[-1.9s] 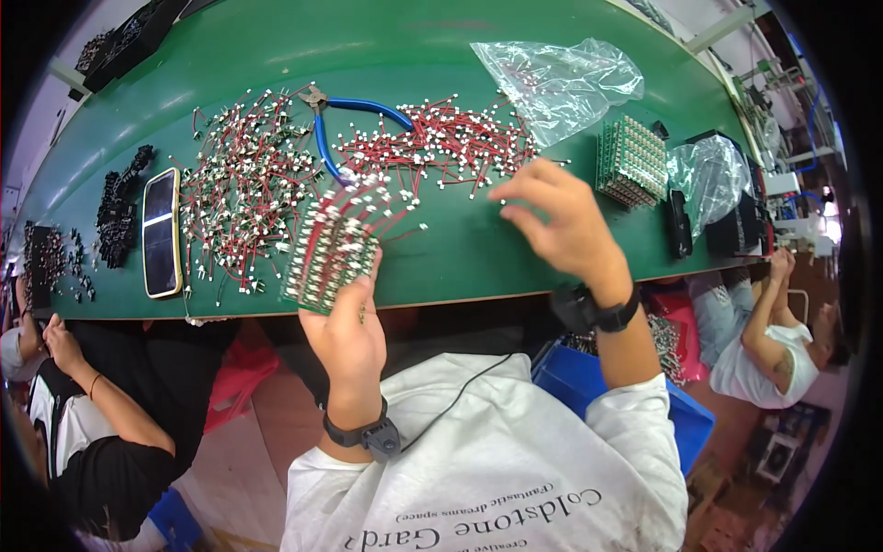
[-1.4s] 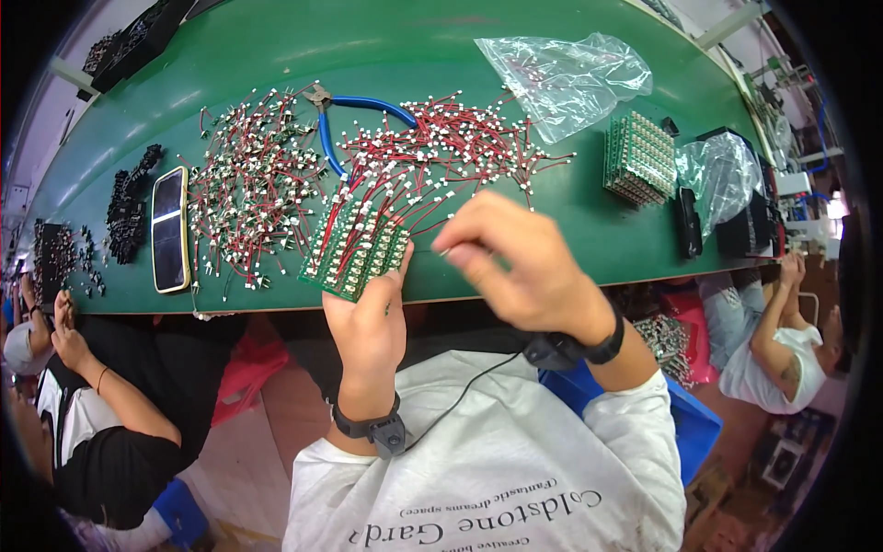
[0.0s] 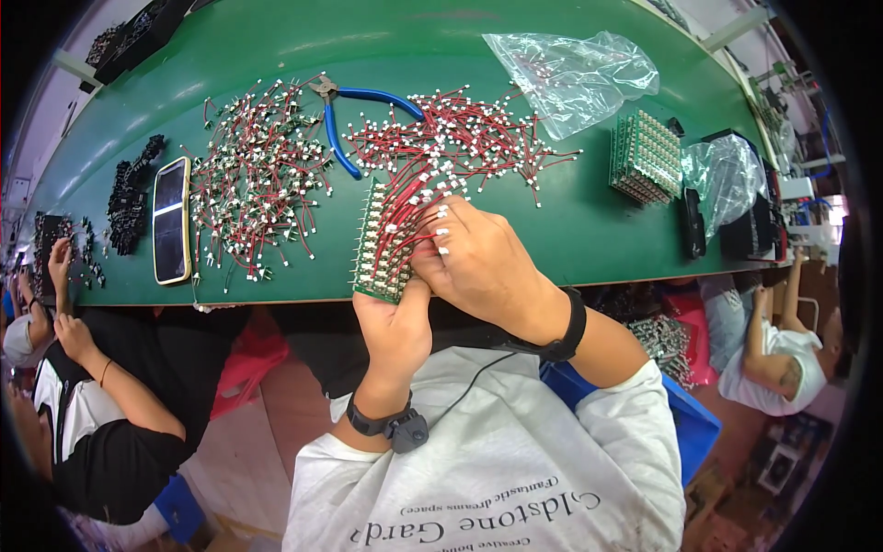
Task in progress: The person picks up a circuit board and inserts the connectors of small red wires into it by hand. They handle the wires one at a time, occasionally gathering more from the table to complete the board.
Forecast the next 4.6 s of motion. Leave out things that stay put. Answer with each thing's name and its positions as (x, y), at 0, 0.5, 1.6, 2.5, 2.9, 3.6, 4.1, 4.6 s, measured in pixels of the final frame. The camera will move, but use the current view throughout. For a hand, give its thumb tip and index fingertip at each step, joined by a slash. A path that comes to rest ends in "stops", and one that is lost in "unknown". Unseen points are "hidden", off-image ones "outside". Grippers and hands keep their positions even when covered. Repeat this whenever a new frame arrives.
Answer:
green circuit board panel: (386, 244) (383, 244) (312, 242) (340, 247) (351, 250) (359, 257) (353, 262) (340, 267)
red wire with white connectors: hidden hidden (473, 275) (401, 252) (405, 232) (412, 228) (409, 230) hidden
red wire with white connectors: hidden hidden (492, 219) (492, 219) (492, 219) (492, 219) (492, 219) (461, 229)
left hand: (423, 271)/(414, 237) (422, 267)/(415, 234) (351, 267)/(315, 215) (376, 275)/(346, 223) (390, 278)/(361, 233) (396, 281)/(379, 237) (387, 281)/(356, 232) (376, 296)/(327, 231)
right hand: (423, 252)/(430, 234) (422, 251)/(431, 233) (464, 220)/(467, 198) (411, 258)/(411, 249) (407, 246)/(410, 236) (417, 251)/(420, 242) (412, 246)/(417, 242) (457, 219)/(463, 211)

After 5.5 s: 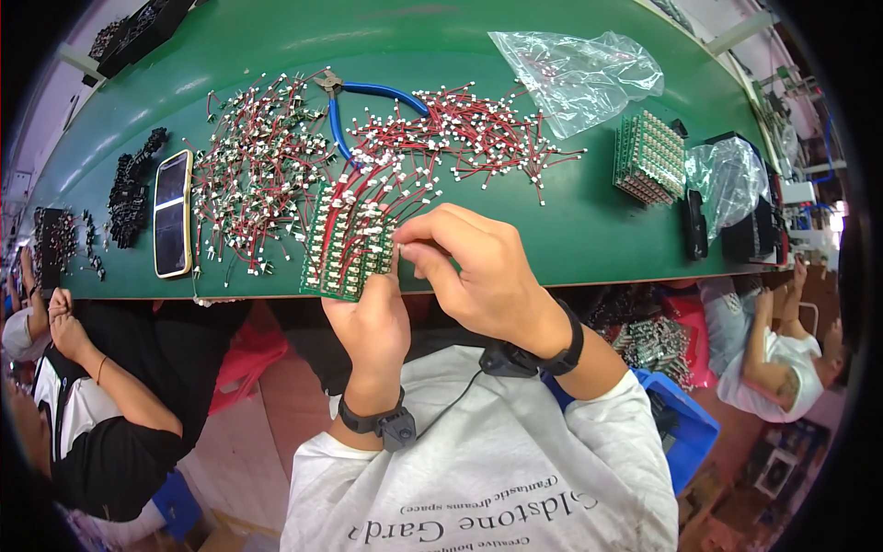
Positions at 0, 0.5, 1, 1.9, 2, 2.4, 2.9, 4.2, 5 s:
green circuit board panel: (349, 244) (360, 248) (375, 241) (353, 236) (351, 236) (365, 236) (376, 242) (347, 242) (331, 229)
red wire with white connectors: hidden hidden hidden (479, 150) (477, 152) (423, 233) (414, 245) hidden hidden
red wire with white connectors: hidden hidden hidden hidden hidden hidden hidden (466, 160) (385, 246)
left hand: (387, 271)/(360, 224) (401, 271)/(385, 235) (408, 280)/(393, 225) (386, 280)/(352, 207) (386, 279)/(351, 205) (401, 283)/(372, 209) (410, 282)/(396, 230) (384, 286)/(347, 208) (369, 277)/(332, 206)
right hand: (414, 250)/(405, 235) (404, 254)/(405, 238) (421, 254)/(417, 242) (484, 160)/(484, 150) (483, 161)/(482, 151) (432, 250)/(430, 243) (428, 254)/(427, 246) (480, 160)/(478, 156) (399, 249)/(397, 239)

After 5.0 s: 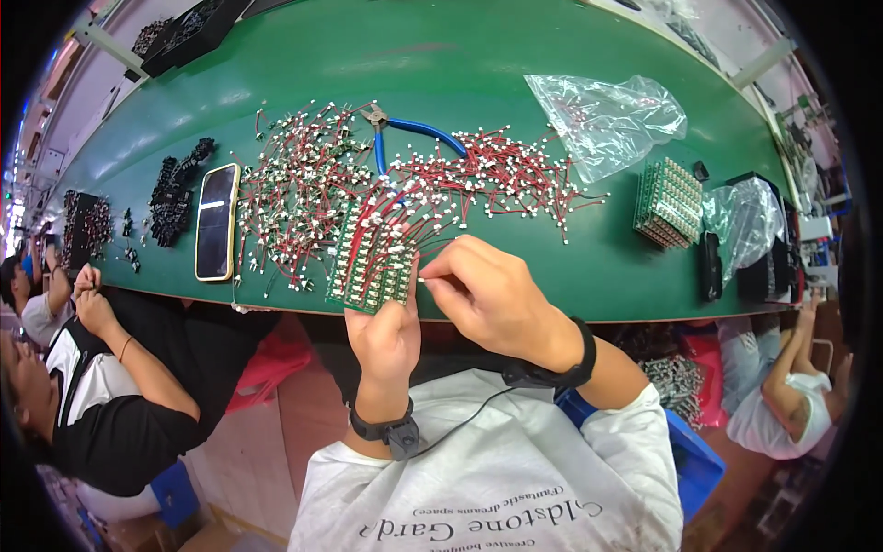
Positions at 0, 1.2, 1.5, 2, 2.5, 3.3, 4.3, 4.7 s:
green circuit board panel: (373, 257) (400, 264) (396, 267) (353, 267) (338, 266) (351, 261) (420, 245) (418, 245)
red wire with white connectors: hidden hidden hidden hidden (466, 198) (456, 260) (455, 250) (451, 249)
left hand: (404, 303)/(375, 235) (430, 310)/(420, 246) (423, 312)/(419, 253) (381, 318)/(352, 240) (370, 315)/(336, 239) (383, 306)/(349, 234) (445, 288)/(430, 235) (448, 287)/(430, 226)
right hand: (434, 281)/(433, 273) (440, 293)/(449, 292) (447, 290)/(443, 280) (473, 210)/(467, 199) (475, 191)/(475, 182) (466, 267)/(463, 261) (455, 265)/(452, 250) (460, 260)/(456, 247)

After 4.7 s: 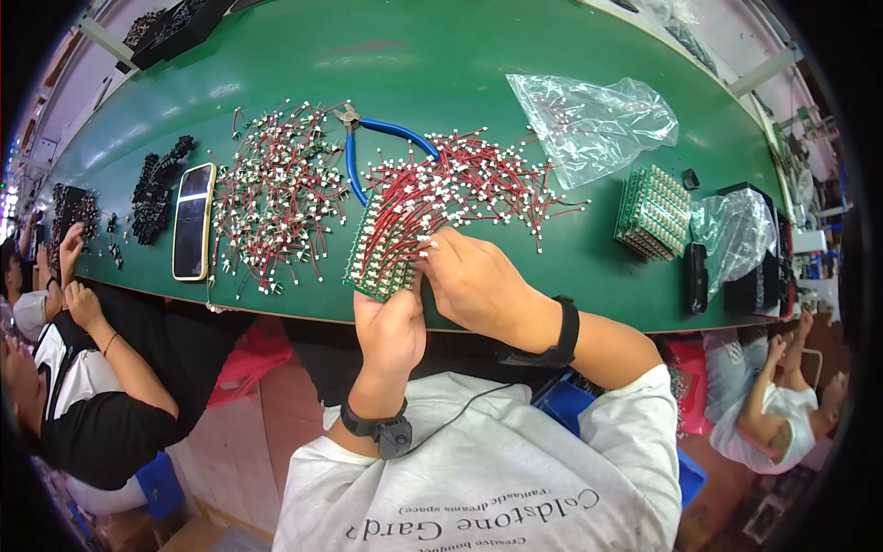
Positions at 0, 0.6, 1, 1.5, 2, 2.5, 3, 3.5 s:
green circuit board panel: (385, 251) (322, 257) (325, 258) (354, 247) (355, 252) (388, 259) (386, 262) (400, 262)
red wire with white connectors: hidden hidden (429, 209) (451, 176) (428, 261) (409, 253) (409, 257) (421, 259)
left hand: (415, 295)/(398, 232) (355, 302)/(319, 223) (355, 308)/(325, 228) (372, 287)/(356, 214) (319, 274)/(339, 195) (349, 285)/(365, 202) (358, 287)/(366, 206) (378, 296)/(371, 201)
right hand: (429, 267)/(424, 255) (459, 216)/(444, 206) (438, 215)/(433, 204) (459, 186)/(448, 173) (438, 261)/(433, 252) (413, 269)/(414, 258) (419, 275)/(417, 265) (428, 281)/(435, 274)

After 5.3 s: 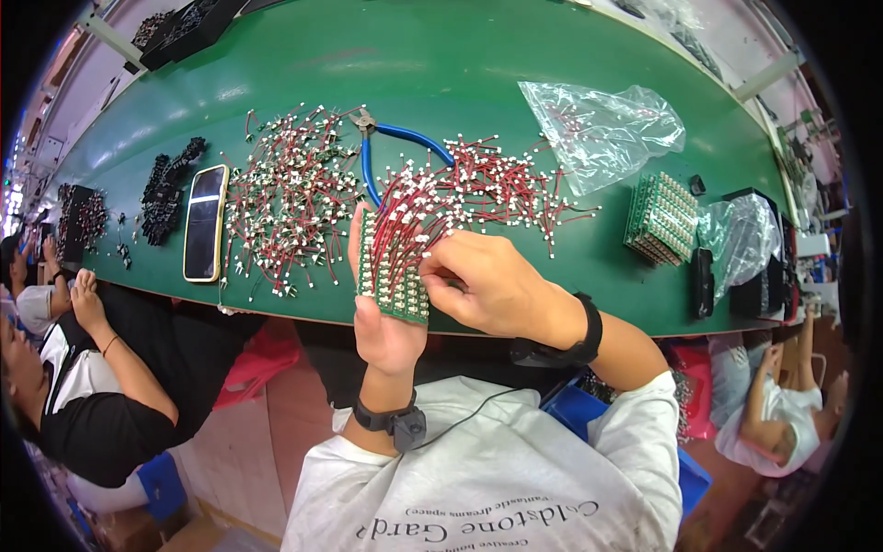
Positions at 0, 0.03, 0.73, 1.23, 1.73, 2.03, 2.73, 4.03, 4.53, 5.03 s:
green circuit board panel: (393, 268) (397, 268) (403, 275) (366, 274) (358, 273) (356, 273) (372, 272) (385, 276) (357, 276) (365, 275)
red wire with white connectors: hidden hidden hidden hidden (479, 185) (462, 235) (418, 265) (414, 270) hidden hidden
left hand: (349, 297)/(361, 210) (354, 299)/(363, 210) (380, 317)/(370, 220) (312, 307)/(335, 222) (300, 303)/(331, 224) (294, 302)/(333, 226) (316, 301)/(350, 223) (349, 310)/(357, 221) (290, 307)/(329, 230) (304, 304)/(345, 225)
right hand: (432, 282)/(434, 272) (433, 281)/(434, 271) (429, 289)/(431, 281) (495, 190)/(491, 181) (484, 189)/(476, 173) (468, 230)/(453, 213) (428, 291)/(420, 284) (428, 294)/(416, 274) (508, 193)/(497, 182) (468, 223)/(457, 211)

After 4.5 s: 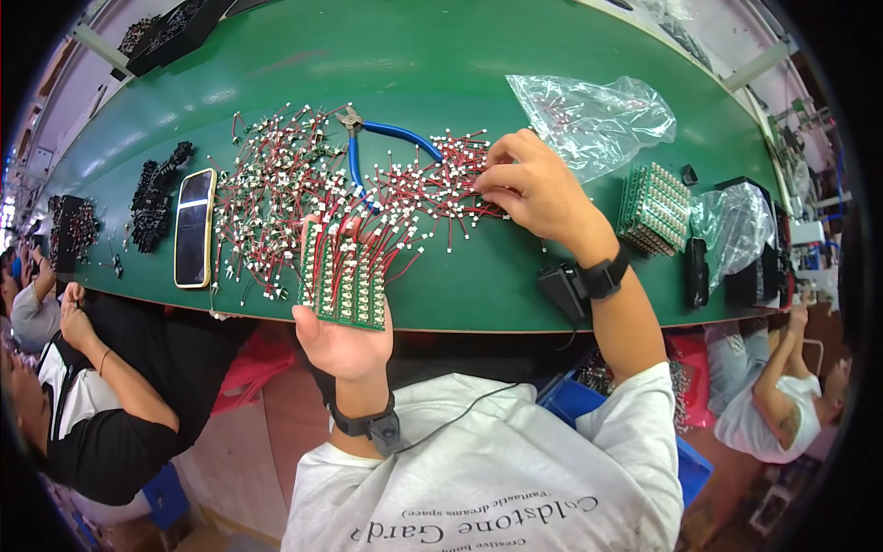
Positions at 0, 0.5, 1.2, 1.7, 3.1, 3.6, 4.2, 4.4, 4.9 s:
green circuit board panel: (344, 277) (352, 276) (390, 274) (396, 271) (349, 272) (363, 275) (383, 280) stops
red wire with white connectors: hidden (442, 227) (419, 272) (424, 273) hidden hidden hidden hidden hidden
left hand: (278, 312)/(314, 232) (291, 309)/(330, 226) (369, 316)/(357, 217) (383, 315)/(369, 211) (290, 303)/(326, 225) unknown
right hand: (494, 186)/(482, 177) (454, 219)/(441, 207) (420, 289)/(418, 281) (430, 288)/(434, 281) (429, 259)/(417, 250) (418, 297)/(415, 283) (427, 292)/(421, 283) (428, 293)/(424, 283) (421, 305)/(414, 289)

